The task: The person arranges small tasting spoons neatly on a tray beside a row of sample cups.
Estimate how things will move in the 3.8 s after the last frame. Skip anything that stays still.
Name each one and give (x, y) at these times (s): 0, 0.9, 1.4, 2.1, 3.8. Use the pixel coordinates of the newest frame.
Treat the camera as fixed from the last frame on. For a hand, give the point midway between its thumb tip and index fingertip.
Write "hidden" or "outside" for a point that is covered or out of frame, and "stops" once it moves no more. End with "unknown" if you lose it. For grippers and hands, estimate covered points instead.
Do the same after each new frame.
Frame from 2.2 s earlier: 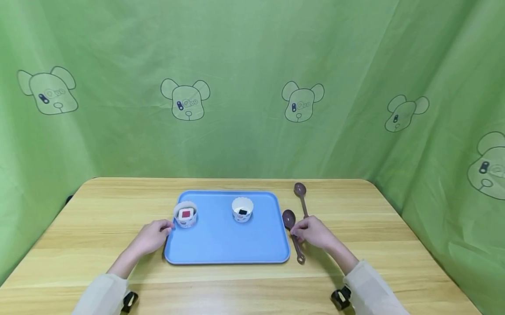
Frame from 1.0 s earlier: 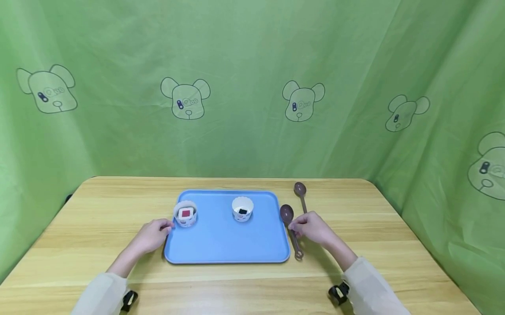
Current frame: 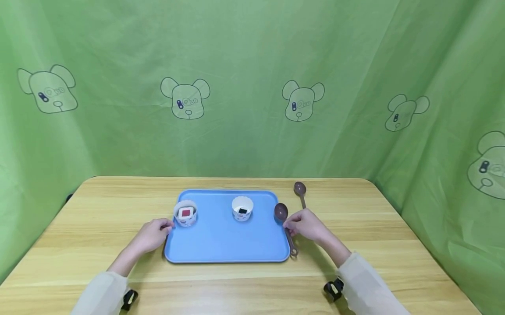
brown plastic spoon: (286, 228) (279, 226) (266, 224) (264, 220) (243, 213)
right hand: (297, 224) (290, 220) (278, 219) (275, 214) (254, 208)

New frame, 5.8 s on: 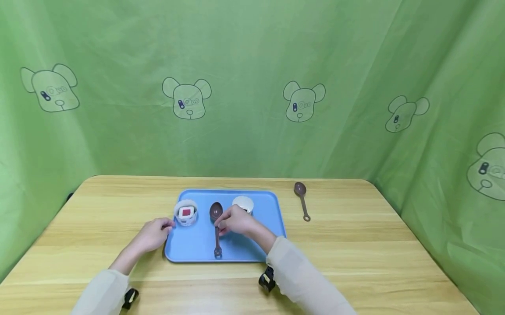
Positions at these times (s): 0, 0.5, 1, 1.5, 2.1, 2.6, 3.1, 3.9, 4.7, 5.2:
right hand: (230, 224) (228, 228) (229, 228) (230, 229) (233, 227) (242, 218) (262, 206) (279, 204) (290, 204) (296, 205)

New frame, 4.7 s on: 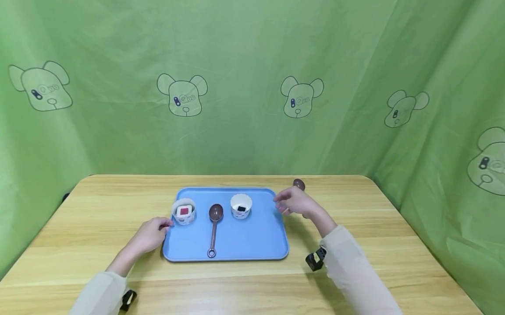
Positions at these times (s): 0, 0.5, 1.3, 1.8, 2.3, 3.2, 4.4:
right hand: (289, 202) (294, 202) (301, 203) (304, 202) (307, 201) (318, 195) (315, 198)

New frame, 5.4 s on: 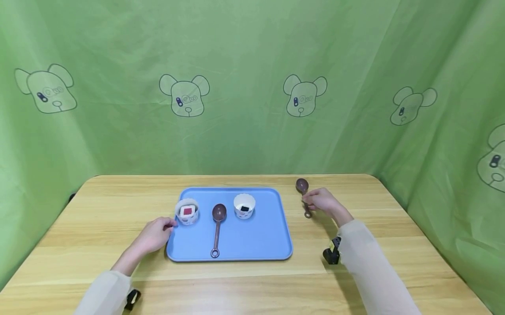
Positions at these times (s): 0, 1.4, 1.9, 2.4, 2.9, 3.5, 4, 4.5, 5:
brown plastic spoon: (305, 198) (308, 203) (309, 204) (307, 203) (304, 202) (300, 203) (296, 202) (291, 202) (287, 206)
right hand: (315, 198) (319, 202) (320, 202) (319, 202) (316, 201) (312, 201) (308, 199) (304, 202) (300, 205)

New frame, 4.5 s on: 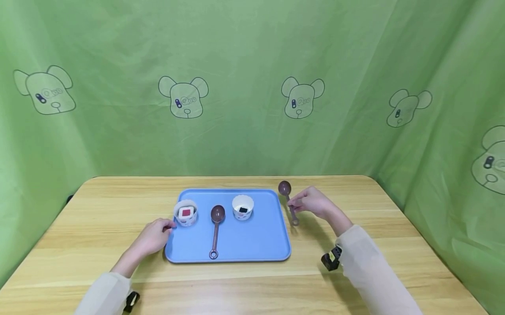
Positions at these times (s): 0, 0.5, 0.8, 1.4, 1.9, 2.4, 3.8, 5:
brown plastic spoon: (290, 202) (285, 206) (283, 207) (278, 213) (273, 217) (270, 220) (266, 225) (264, 228)
right hand: (302, 203) (298, 206) (296, 208) (292, 212) (287, 216) (284, 219) (279, 225) (277, 228)

